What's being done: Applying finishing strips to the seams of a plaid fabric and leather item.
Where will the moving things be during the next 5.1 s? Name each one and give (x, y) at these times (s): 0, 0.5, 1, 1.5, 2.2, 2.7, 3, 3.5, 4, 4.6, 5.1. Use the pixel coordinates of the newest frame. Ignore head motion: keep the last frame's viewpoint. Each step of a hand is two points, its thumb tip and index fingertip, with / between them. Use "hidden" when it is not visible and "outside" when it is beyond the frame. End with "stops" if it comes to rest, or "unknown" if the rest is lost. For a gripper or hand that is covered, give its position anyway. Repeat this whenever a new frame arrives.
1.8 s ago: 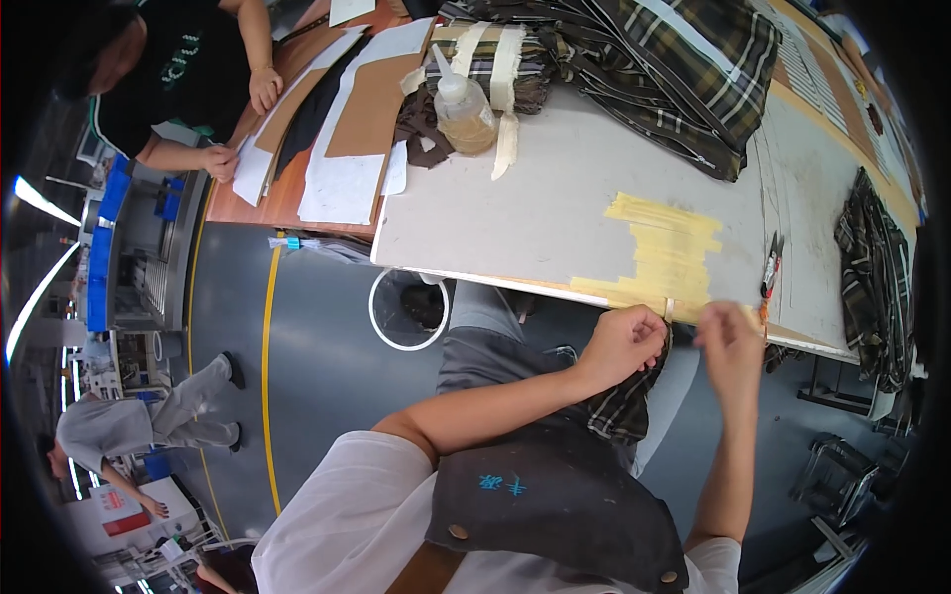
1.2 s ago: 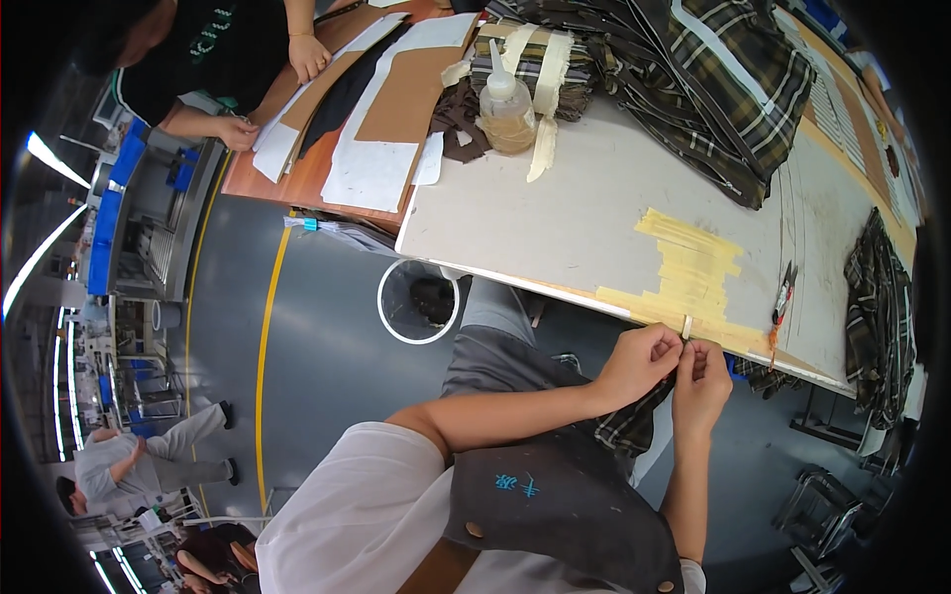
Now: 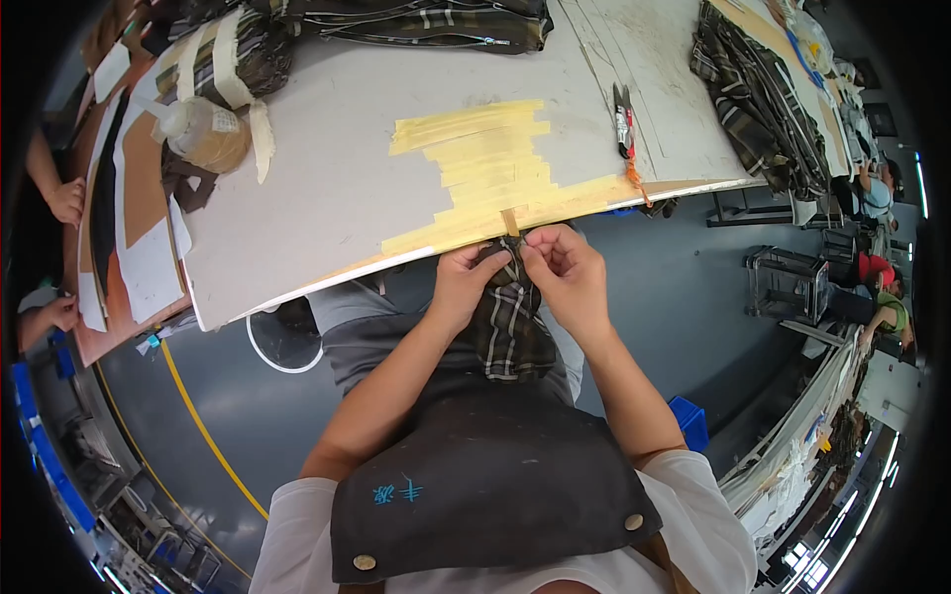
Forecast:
dark plaid fabric piece: (511, 321) (513, 323) (516, 329) (511, 332) (510, 331) (510, 329) (506, 324) (492, 343) (479, 387) (479, 392) (467, 375)
left hand: (505, 256)/(508, 243) (504, 261)/(507, 249) (506, 256)/(523, 247) (508, 257)/(520, 248) (509, 252)/(522, 239) (510, 248)/(525, 239) (513, 245)/(521, 235) (518, 325)/(484, 311) (458, 399)/(478, 347) (465, 395)/(491, 347) (392, 360)/(450, 310)
right hand: (523, 252)/(524, 243) (529, 249)/(532, 247) (533, 254)/(532, 254) (527, 251)/(530, 253) (522, 241)/(527, 244) (525, 258)/(525, 242) (535, 228)/(525, 229) (540, 332)/(549, 323) (506, 375)/(513, 362) (506, 372)/(518, 364) (503, 331)/(507, 310)

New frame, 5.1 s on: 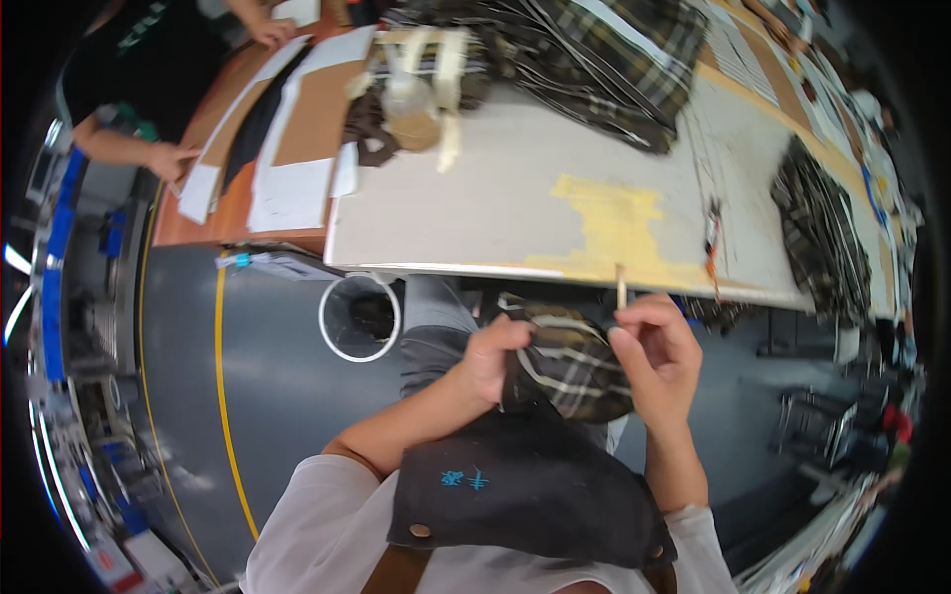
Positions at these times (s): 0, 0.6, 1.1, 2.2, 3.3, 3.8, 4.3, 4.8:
dark plaid fabric piece: (568, 365) (601, 371) (622, 382) (668, 472) (548, 425) (546, 422) (571, 451) (661, 420)
left hand: (517, 332)/(570, 313) (532, 331)/(572, 314) (525, 339)/(577, 326) (597, 386)/(633, 370) (588, 384)/(623, 355) (562, 399)/(602, 368) (567, 396)/(598, 377) (561, 358)/(610, 338)
right hand: (610, 333)/(620, 315) (558, 355)/(563, 322) (563, 365)/(556, 327) (618, 417)/(625, 372) (622, 390)/(633, 364) (608, 395)/(630, 375) (618, 368)/(602, 352) (612, 373)/(609, 331)

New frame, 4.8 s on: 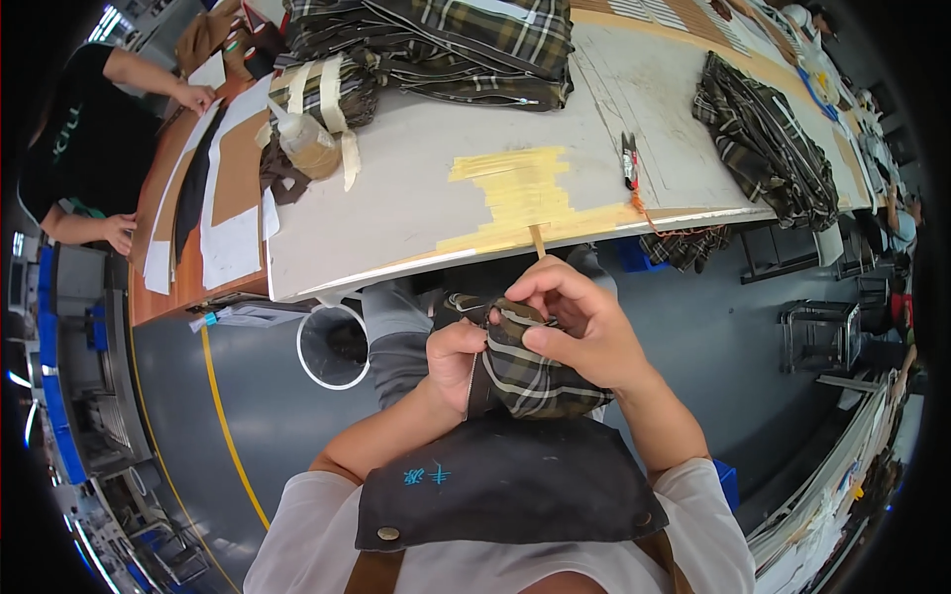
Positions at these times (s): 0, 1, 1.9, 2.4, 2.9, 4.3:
dark plaid fabric piece: (528, 371) (618, 375) outside outside outside hidden
dark plaid fabric piece: hidden hidden hidden (765, 117) (769, 100) (790, 112)
left hand: (478, 335)/(526, 302) (538, 359)/(569, 324) unknown
right hand: (533, 336)/(516, 296) (574, 362)/(565, 304) (792, 60)/(793, 58) (793, 112)/(796, 114) (762, 106)/(769, 99) unknown

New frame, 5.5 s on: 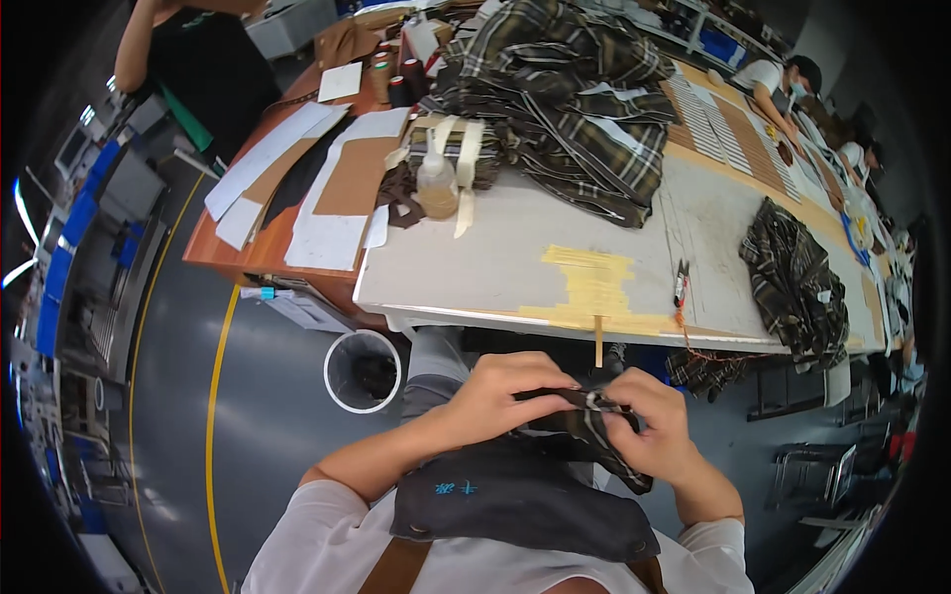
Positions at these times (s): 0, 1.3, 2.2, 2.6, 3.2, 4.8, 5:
dark plaid fabric piece: (597, 431) (573, 401) (571, 407) (577, 403) (582, 410) (570, 412) (562, 392)
left hand: (559, 411)/(573, 377) (574, 393)/(574, 367) (556, 423)/(560, 422) (560, 425)/(579, 414) (563, 421)/(580, 416) (572, 408)/(584, 415) (562, 386)/(569, 398)
right hand: (602, 418)/(602, 403) (591, 396)/(596, 386) (588, 423)/(595, 401) (601, 427)/(598, 406) (613, 425)/(620, 407) (595, 411)/(602, 402) (592, 386)/(594, 384)

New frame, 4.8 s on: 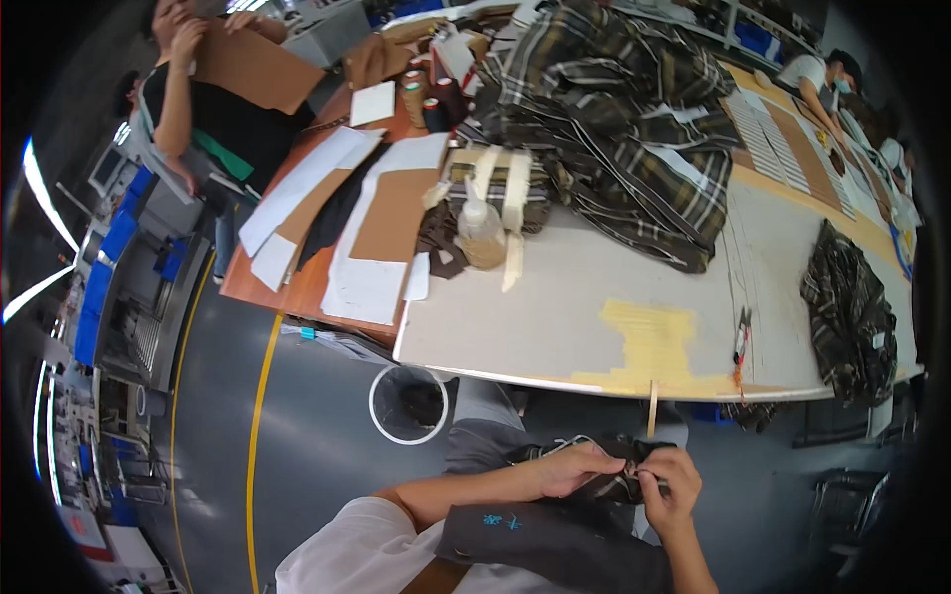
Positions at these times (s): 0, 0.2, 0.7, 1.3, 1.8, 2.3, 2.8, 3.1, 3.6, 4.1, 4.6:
dark plaid fabric piece: (612, 469) (606, 448) (611, 459) (614, 455) (624, 440) (632, 421) (638, 445) (637, 452) (640, 456) (640, 455) (639, 448)
left hand: (615, 464)/(626, 469) (607, 442)/(613, 451) (619, 437)/(627, 450) (621, 423)/(631, 436) (627, 402)/(642, 414) (634, 408)/(632, 412) (621, 409)/(620, 400) (631, 415)/(630, 415) (627, 411)/(631, 414) (627, 413)/(628, 413) (627, 405)/(625, 403)
right hand: (638, 471)/(645, 465) (638, 444)/(640, 442) (642, 453)/(643, 452) (650, 434)/(645, 436) (653, 420)/(652, 422) (642, 445)/(648, 444) (644, 407)/(646, 405) (643, 406)/(643, 403) (640, 413)/(641, 404) (640, 416)/(644, 404) (642, 413)/(649, 408)

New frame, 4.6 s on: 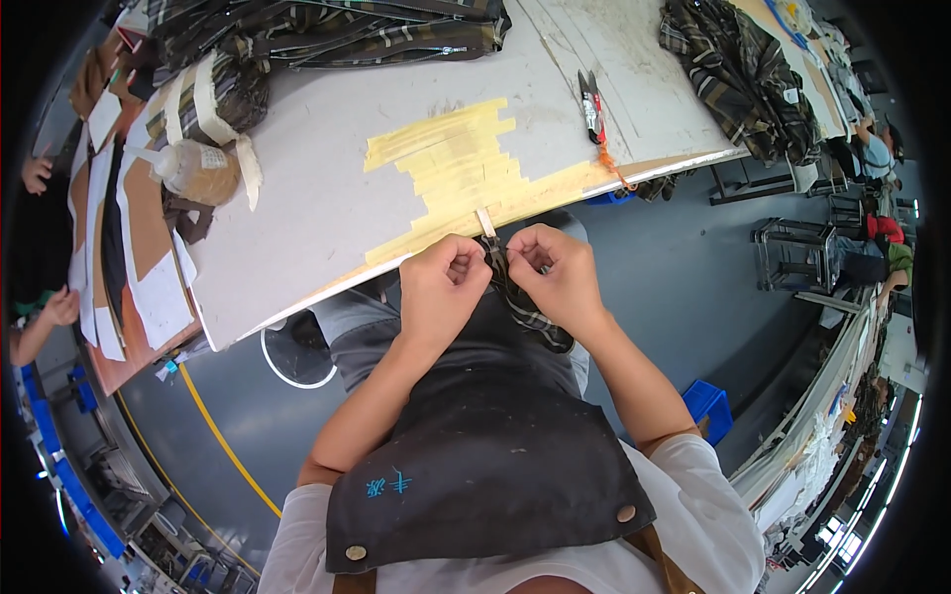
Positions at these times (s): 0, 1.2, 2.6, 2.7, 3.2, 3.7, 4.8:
dark plaid fabric piece: (525, 303) (526, 305) (528, 304) (528, 308) (524, 303) (524, 296) (498, 364)
left hand: (484, 258)/(479, 257) (491, 248)/(486, 249) (495, 257)/(496, 228) (495, 257)/(496, 229) (499, 259)/(502, 233) (496, 251)/(500, 234) (458, 390)/(495, 344)
right hand: (508, 259)/(514, 250) (505, 244)/(507, 246) (504, 247)/(508, 244) (506, 254)/(511, 249) (501, 235)/(508, 238) (500, 246)/(508, 228) (545, 340)/(541, 330)

